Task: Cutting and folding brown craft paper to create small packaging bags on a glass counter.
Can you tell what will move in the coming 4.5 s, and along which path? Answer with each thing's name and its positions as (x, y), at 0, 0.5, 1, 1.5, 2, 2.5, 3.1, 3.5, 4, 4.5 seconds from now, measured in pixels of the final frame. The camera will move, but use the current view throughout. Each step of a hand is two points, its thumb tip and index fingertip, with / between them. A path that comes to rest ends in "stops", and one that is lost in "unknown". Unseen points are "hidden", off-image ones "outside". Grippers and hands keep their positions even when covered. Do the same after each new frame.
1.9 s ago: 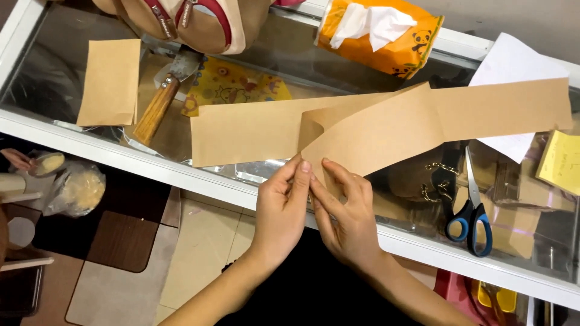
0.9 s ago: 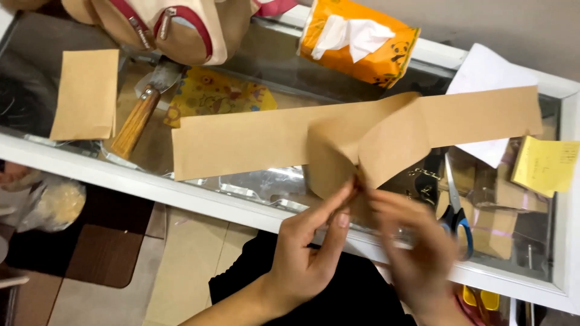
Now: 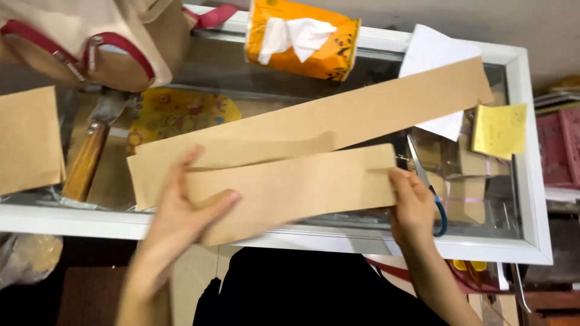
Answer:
folded brown craft paper strip: (290, 190) (265, 193) (263, 192) (263, 191) (265, 194) (265, 195) (260, 199) (256, 194) (277, 160) (301, 165)
left hand: (237, 194)/(198, 144) (322, 198)/(321, 166) (355, 163)/(349, 141) (359, 157)/(359, 158) (359, 160)/(367, 155) (358, 161)/(367, 153) (355, 162)/(365, 149) (355, 157)/(370, 135) (362, 175)/(367, 153) (310, 165)/(291, 133)
right hand: (392, 172)/(391, 173) (367, 173)/(370, 171) (362, 181)/(368, 169) (360, 182)/(372, 168) (363, 181)/(383, 160) (364, 181)/(375, 165) (359, 179)/(362, 167) (357, 183)/(366, 165) (371, 168)/(374, 166) (372, 170)/(375, 165)

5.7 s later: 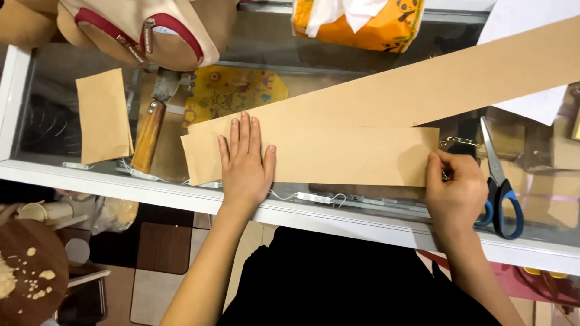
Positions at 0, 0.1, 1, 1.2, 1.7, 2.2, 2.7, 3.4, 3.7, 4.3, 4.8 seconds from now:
folded brown craft paper strip: (335, 156) (334, 156) (333, 160) (332, 159) (328, 163) (325, 162) (325, 159) (327, 162) (325, 160) (339, 180) (322, 162)
left hand: (271, 147)/(254, 118) (269, 145)/(249, 116) (237, 170)/(237, 130) (233, 185)/(235, 130) (237, 190)/(228, 124) (239, 189)/(214, 116) (238, 190)/(215, 117) (279, 203)/(276, 151) (300, 196)/(290, 160) (367, 246)/(342, 169) (210, 159)/(224, 165)
right hand: (437, 157)/(434, 157) (437, 156)/(435, 157) (436, 156)/(438, 154) (435, 156)/(437, 152) (240, 168)/(253, 164) (230, 137)/(241, 137) (234, 131)/(245, 132) (388, 181)/(446, 162) (429, 173)/(431, 174) (403, 199)/(391, 187) (499, 184)/(502, 170)

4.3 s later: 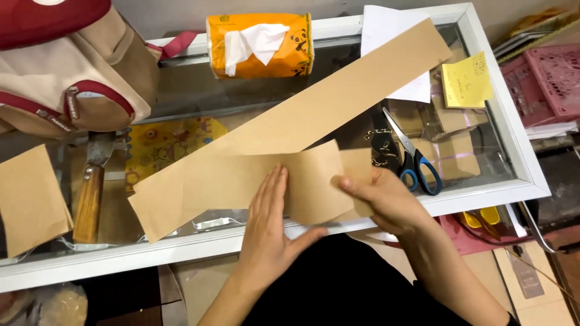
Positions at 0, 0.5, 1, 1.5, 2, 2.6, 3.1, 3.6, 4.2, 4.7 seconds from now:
folded brown craft paper strip: (285, 183) (266, 170) (251, 151) (256, 140) (261, 132) (264, 130) (262, 132) (263, 134) (265, 137) (265, 138)
blue and black scissors: (413, 154) (413, 154) (413, 154) (413, 154) (411, 157) (324, 198) (293, 175) (294, 178) (295, 182) (296, 184)
left hand: (324, 230)/(283, 170) (160, 195)/(176, 199) (225, 171)/(227, 173) (248, 158)/(253, 165) (258, 142)/(264, 155) (262, 137)/(267, 157) (264, 143)/(271, 155) (265, 145)/(266, 152) (267, 150)/(268, 157) (267, 150)/(276, 164)
right hand: (341, 183)/(331, 178) (403, 148)/(402, 138) (426, 99)/(425, 92) (418, 166)/(425, 157) (410, 180)/(418, 157) (348, 203)/(324, 207) (307, 180)/(287, 186) (310, 183)/(291, 188) (312, 187)/(291, 192) (311, 188)/(292, 192)

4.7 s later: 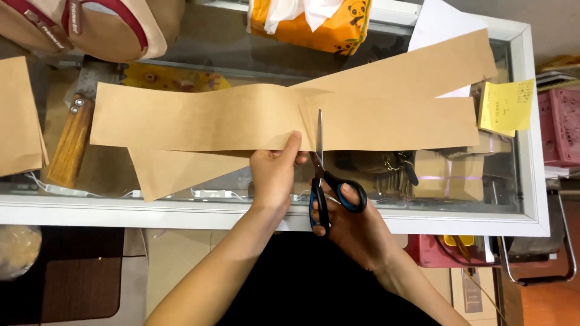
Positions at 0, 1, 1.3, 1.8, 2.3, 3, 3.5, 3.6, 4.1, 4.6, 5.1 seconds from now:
folded brown craft paper strip: (299, 119) (304, 119) (302, 119) (300, 119) (301, 124) (299, 122) (301, 123) (302, 123) (211, 124) (311, 143) (355, 198)
blue and black scissors: (322, 177) (322, 179) (321, 179) (320, 179) (321, 169) (318, 164) (322, 160) (323, 160) (356, 150) (401, 150) (447, 159)
left hand: (298, 133)/(304, 150) (299, 133)/(305, 149) (297, 134)/(302, 143) (294, 133)/(299, 140) (298, 136)/(299, 141) (293, 135)/(288, 139) (297, 138)/(292, 142) (298, 140)/(293, 143) (298, 143)/(292, 145) (362, 195)/(357, 207) (365, 241)/(352, 236)
right hand: (343, 187)/(315, 184) (329, 194)/(320, 198) (327, 197)/(322, 203) (325, 199)/(321, 201) (328, 179)/(319, 185) (321, 177)/(319, 184) (324, 171)/(318, 178) (323, 171)/(317, 177) (343, 171)/(356, 150) (402, 179)/(401, 155) (393, 214)/(372, 205)

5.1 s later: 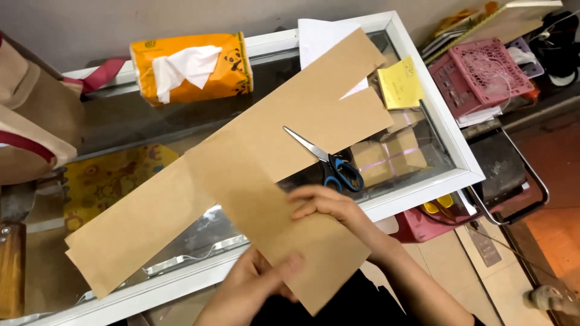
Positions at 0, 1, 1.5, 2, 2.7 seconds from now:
folded brown craft paper strip: (276, 222) (306, 208) (311, 207) (327, 219) (330, 215)
left hand: (296, 258)/(292, 256) (268, 205)/(294, 192) (289, 190)/(295, 192) (308, 203)/(312, 202) (317, 202)/(319, 190)
right hand: (311, 223)/(293, 222) (323, 204)/(326, 208) (334, 208)/(342, 194) (335, 192)/(341, 179) (342, 193)/(344, 181)

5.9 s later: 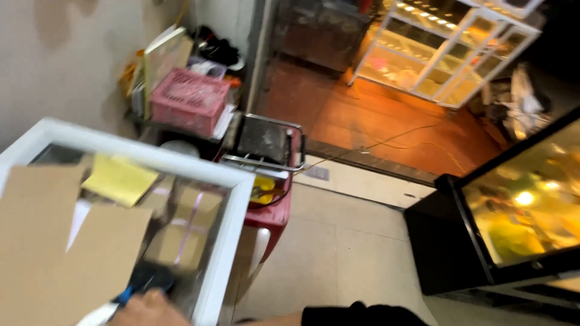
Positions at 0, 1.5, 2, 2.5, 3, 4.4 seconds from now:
right hand: (130, 311)/(140, 323) outside outside outside outside outside

